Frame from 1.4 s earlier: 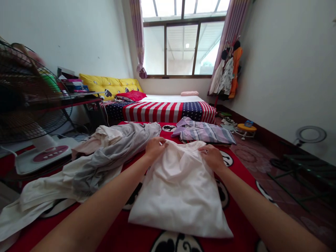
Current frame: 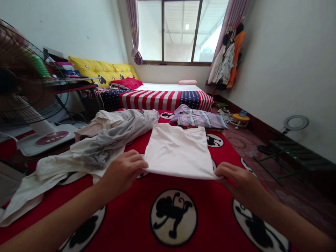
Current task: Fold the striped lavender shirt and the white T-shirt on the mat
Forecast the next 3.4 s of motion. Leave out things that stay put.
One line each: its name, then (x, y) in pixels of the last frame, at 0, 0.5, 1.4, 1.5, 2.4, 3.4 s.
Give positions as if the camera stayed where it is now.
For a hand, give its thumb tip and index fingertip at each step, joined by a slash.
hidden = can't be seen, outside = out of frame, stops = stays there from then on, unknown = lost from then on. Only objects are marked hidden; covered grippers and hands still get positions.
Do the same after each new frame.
white T-shirt: (179, 152) (176, 184) (186, 176) (186, 177) (176, 180) (175, 182)
left hand: (145, 170)/(148, 174) (144, 204)/(146, 206) (204, 156)/(198, 151) (202, 153)/(195, 153) (153, 138)/(149, 137) (157, 140)/(152, 136)

